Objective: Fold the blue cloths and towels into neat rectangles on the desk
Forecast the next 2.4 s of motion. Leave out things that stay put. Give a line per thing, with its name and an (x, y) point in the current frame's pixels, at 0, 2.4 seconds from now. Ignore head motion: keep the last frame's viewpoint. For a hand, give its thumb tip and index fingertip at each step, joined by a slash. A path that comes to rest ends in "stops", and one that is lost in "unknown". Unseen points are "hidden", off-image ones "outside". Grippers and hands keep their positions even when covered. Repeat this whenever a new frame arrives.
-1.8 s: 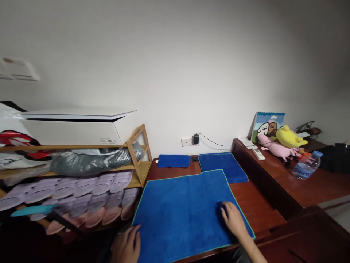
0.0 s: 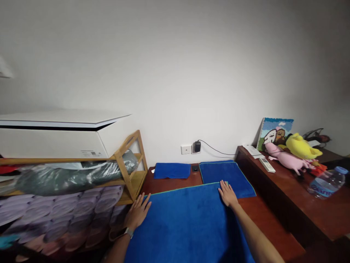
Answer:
blue towel with green edging: (186, 223) (185, 234)
right hand: (219, 188)/(220, 181) (238, 246)/(236, 231)

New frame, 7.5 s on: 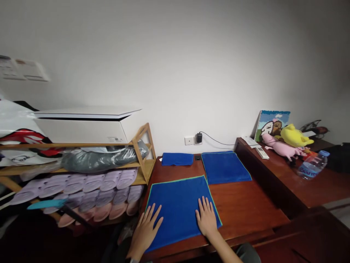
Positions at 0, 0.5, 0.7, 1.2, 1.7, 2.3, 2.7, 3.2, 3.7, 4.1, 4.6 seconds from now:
left hand: (160, 218)/(161, 206) (158, 228)/(159, 219) (159, 208)/(160, 198) (163, 225)/(162, 212) (169, 226)/(167, 212) (187, 186)/(189, 178) (168, 184)/(167, 177) (188, 183)/(188, 176) (168, 187)/(167, 179) (184, 200)/(184, 191) (179, 215)/(180, 201)
right hand: (197, 211)/(198, 199) (194, 198)/(193, 188) (192, 201)/(197, 192) (190, 194)/(194, 184) (192, 196)/(193, 187) (191, 180)/(193, 173) (191, 179)/(194, 172) (191, 181)/(192, 174) (192, 182)/(194, 175) (193, 195)/(195, 186) (194, 209)/(194, 197)

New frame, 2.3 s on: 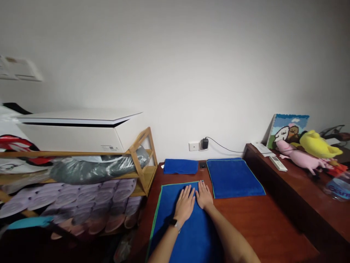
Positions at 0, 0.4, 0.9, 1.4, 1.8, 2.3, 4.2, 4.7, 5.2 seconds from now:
blue towel with green edging: (183, 223) (182, 220) (184, 221) (183, 224) (183, 223) (182, 228) (183, 230) (176, 227) (189, 232)
left hand: (193, 199)/(194, 190) (170, 195)/(170, 187) (193, 195)/(193, 186) (171, 200)/(169, 190) (188, 217)/(188, 204) (183, 238)/(184, 219) outside unknown
right hand: (197, 191)/(199, 183) (197, 191)/(199, 182) (197, 192)/(198, 184) (198, 195)/(199, 185) (200, 211)/(201, 199) (200, 231)/(201, 214) (215, 209)/(210, 206) (203, 187)/(204, 186) (241, 187)/(234, 186)

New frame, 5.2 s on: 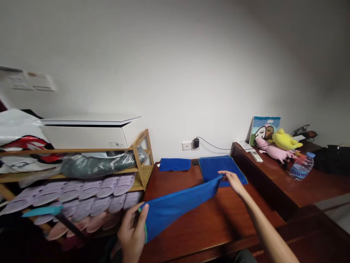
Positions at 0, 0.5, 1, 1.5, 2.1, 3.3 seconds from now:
blue towel with green edging: (180, 205) (206, 214) (229, 207) (221, 148) (220, 169) (221, 171)
left hand: (146, 206)/(144, 205) (157, 207)/(153, 210) (193, 177)/(190, 181) (199, 147)/(197, 149) (204, 186)/(206, 186) (165, 199)/(167, 196)
right hand: (222, 173)/(217, 174) (271, 194)/(266, 190) (259, 174)/(259, 176) (247, 145)/(246, 146) (247, 180)/(244, 179) (187, 172)/(184, 168)

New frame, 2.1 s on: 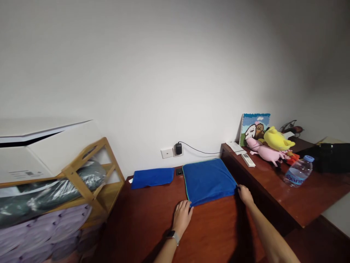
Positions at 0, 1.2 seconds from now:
left hand: (189, 206)/(192, 204) (136, 235)/(139, 228)
right hand: (239, 189)/(236, 188) (168, 189)/(165, 182)

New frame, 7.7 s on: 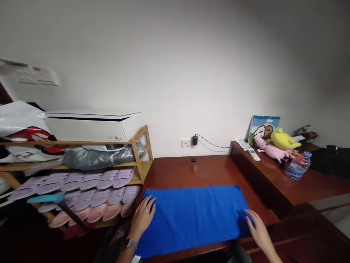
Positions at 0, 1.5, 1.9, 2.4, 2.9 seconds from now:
plain blue cloth with white tag: (194, 218) (195, 207) stops
left hand: (153, 205)/(155, 199) (172, 190)/(172, 183) (159, 194)/(156, 186) (160, 193)/(158, 184) (163, 195)/(161, 188)
right hand: (242, 211)/(242, 205) (190, 188)/(190, 180) (221, 183)/(224, 178) (221, 180)/(225, 175) (210, 187)/(212, 180)

